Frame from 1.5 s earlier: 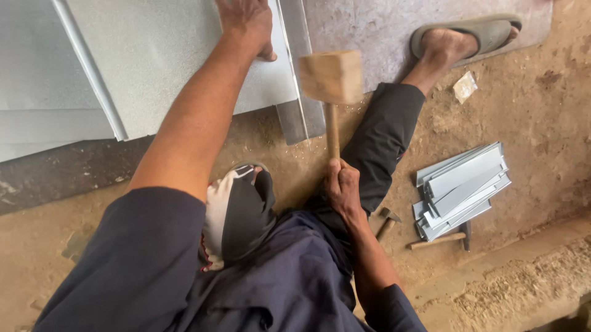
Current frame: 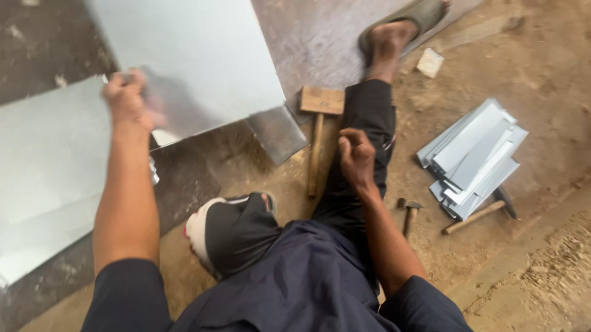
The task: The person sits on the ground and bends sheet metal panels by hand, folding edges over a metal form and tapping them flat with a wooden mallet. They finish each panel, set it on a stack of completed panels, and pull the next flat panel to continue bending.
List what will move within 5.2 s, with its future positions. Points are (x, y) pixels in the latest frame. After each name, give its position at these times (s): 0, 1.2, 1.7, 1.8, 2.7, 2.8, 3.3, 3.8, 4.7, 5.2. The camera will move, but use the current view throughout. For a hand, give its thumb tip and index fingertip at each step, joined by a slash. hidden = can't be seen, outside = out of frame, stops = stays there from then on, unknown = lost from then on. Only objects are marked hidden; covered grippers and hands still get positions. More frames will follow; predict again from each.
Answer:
wooden mallet: (320, 115) (320, 115) (320, 115) (320, 115) (320, 115) (320, 115) (320, 115) (320, 115) (322, 115) (285, 115)
sheet metal panel with folded edges: (189, 55) (153, 93) (150, 103) (176, 111) (187, 113) (187, 113) (184, 120) (184, 125) (178, 127) (180, 130)
thin metal rod: hidden (316, 156) (449, 160) (434, 149) (329, 116) (317, 112) (257, 93) (268, 104) (272, 104) (278, 109)
left hand: (140, 61)/(134, 67) (158, 119)/(149, 110) (117, 135)/(114, 118) (119, 143)/(119, 137) (271, 109)/(276, 99) (244, 76)/(250, 65) (236, 73)/(233, 51) (261, 103)/(263, 84) (261, 96)/(257, 80) (263, 93)/(259, 79)
right hand: (343, 137)/(343, 132) (398, 164)/(409, 178) (503, 192)/(512, 208) (489, 196)/(490, 207) (323, 99)/(328, 91) (288, 130)/(292, 131) (288, 168)/(293, 185) (300, 169)/(302, 183) (321, 155)/(324, 169) (305, 162)/(313, 175)

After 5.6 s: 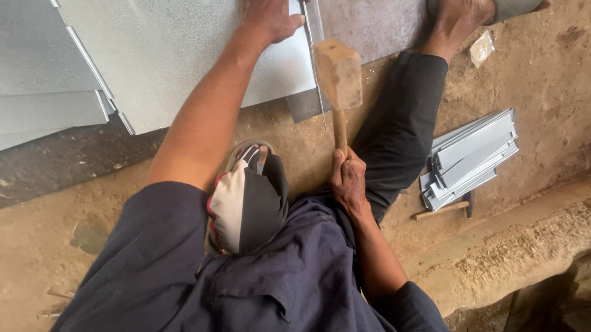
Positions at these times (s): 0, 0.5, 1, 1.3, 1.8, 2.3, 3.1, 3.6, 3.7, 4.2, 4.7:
wooden mallet: (338, 90) (340, 75) (345, 74) (334, 91) (339, 73) (333, 89) outside outside outside outside outside
thin metal rod: (312, 45) (309, 42) (312, 43) (312, 42) (311, 31) (312, 42) outside outside outside outside outside
right hand: (338, 148)/(335, 161) (335, 136)/(335, 152) (340, 133)/(337, 149) (337, 149)/(337, 164) (343, 141)/(335, 162) (335, 147)/(332, 159) (327, 22)/(329, 46) (329, 32)/(331, 52) (330, 47)/(333, 68) (334, 52)/(338, 77) (330, 22)/(328, 52)

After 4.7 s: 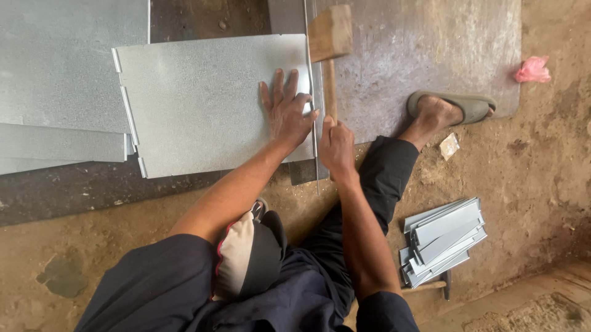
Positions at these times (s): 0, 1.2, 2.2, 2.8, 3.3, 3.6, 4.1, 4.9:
wooden mallet: (329, 51) (335, 87) (331, 107) (378, 77) (353, 126) (344, 141) (341, 155) (335, 74)
thin metal rod: (311, 85) (316, 100) stops
left hand: (317, 115)/(309, 105) (298, 122)/(292, 56) (295, 112)/(293, 52) (298, 122)/(294, 55) stops
right hand: (329, 115)/(326, 135) (331, 158)/(331, 170) (327, 171)/(326, 188) (346, 145)/(333, 164) (334, 180)/(331, 198) (333, 196)/(328, 203) (334, 205)/(330, 218) (335, 139)/(333, 155)

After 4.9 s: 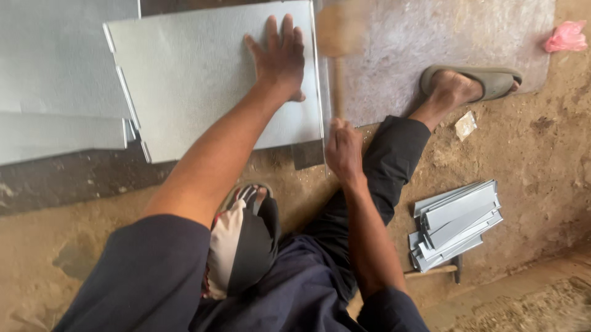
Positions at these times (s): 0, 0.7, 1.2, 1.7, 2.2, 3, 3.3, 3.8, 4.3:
wooden mallet: (339, 46) (333, 121) (326, 120) (316, 129) (326, 143) (323, 122) (329, 108) (331, 71) (330, 43)
sheet metal panel with folded edges: (218, 81) (221, 78) (210, 74) (284, 103) (310, 124) (309, 117) (296, 105) (300, 92) (297, 77)
thin metal rod: (318, 69) (318, 69) (325, 70) (380, 170) (387, 191) (383, 164) (369, 137) (370, 121) (366, 98)
left hand: (301, 100)/(296, 28) (297, 95)/(294, 49) (175, 141)/(193, 134) (296, 139)/(293, 135) (319, 146)/(317, 136) (318, 152)/(313, 147) (308, 153)/(306, 149) (307, 161)/(308, 152) (305, 163)/(307, 151)
right hand: (339, 117)/(338, 135) (333, 179)/(332, 195) (326, 178)/(326, 194) (317, 189)/(316, 202) (317, 207)/(313, 214) (313, 192)/(309, 203) (314, 177)/(310, 187) (317, 151)/(311, 162) (318, 125)/(314, 136)

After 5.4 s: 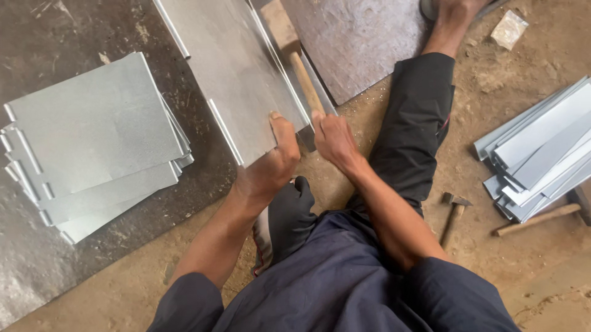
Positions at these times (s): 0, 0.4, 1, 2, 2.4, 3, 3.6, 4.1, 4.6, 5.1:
wooden mallet: (289, 46) (306, 95) (325, 109) (324, 47) (298, 21) (295, 12) (332, 85) (349, 108) (377, 55) (361, 84)
sheet metal panel with folded edges: (235, 69) (242, 87) (243, 85) (225, 104) (225, 108) (225, 107) (222, 110) (223, 108) (227, 99) (215, 91)
thin metal rod: (280, 65) (283, 76) (284, 82) (267, 58) (267, 58) (267, 58) (267, 58) (267, 58) (261, 65) (234, 64)
left hand: (276, 123)/(273, 116) (277, 122)/(271, 117) (264, 121)/(264, 121) (296, 102)/(262, 39) (295, 102)/(262, 39) (297, 102)/(263, 38) (298, 101)/(268, 44) (297, 100)/(270, 52) (295, 105)/(283, 85) (217, 134)/(226, 124)
right hand: (314, 116)/(321, 131) (328, 158)/(335, 172) (345, 171)/(348, 183) (340, 123)/(345, 140) (324, 91)/(337, 112) (322, 79)/(335, 100) (350, 140)/(354, 154) (362, 164)/(364, 175) (374, 120)/(370, 142) (365, 119)/(370, 119)

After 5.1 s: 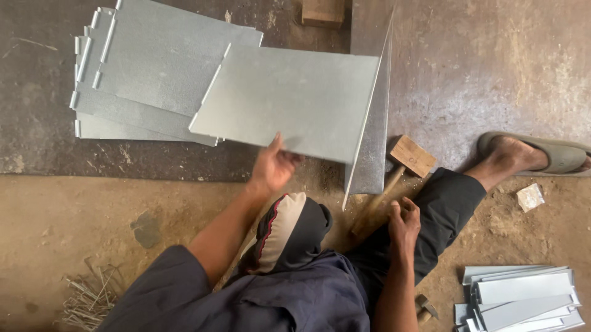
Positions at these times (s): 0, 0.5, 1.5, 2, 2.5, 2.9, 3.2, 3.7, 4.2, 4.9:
sheet metal panel with folded edges: (291, 101) (316, 67) (298, 90) (268, 79) (263, 139) stops
thin metal rod: (368, 109) (423, 104) (387, 179) (391, 200) (561, 326) (505, 276) hidden hidden hidden hidden
left hand: (282, 137)/(291, 134) (275, 73)/(277, 63) (291, 136)/(298, 132) (261, 105)/(255, 87) unknown
right hand: (395, 200)/(398, 202) (431, 188)/(436, 182) (365, 177)/(375, 191) (478, 252)/(480, 254) outside (485, 280)/(499, 300) (552, 278)/(582, 291) outside outside (432, 261)/(439, 258)

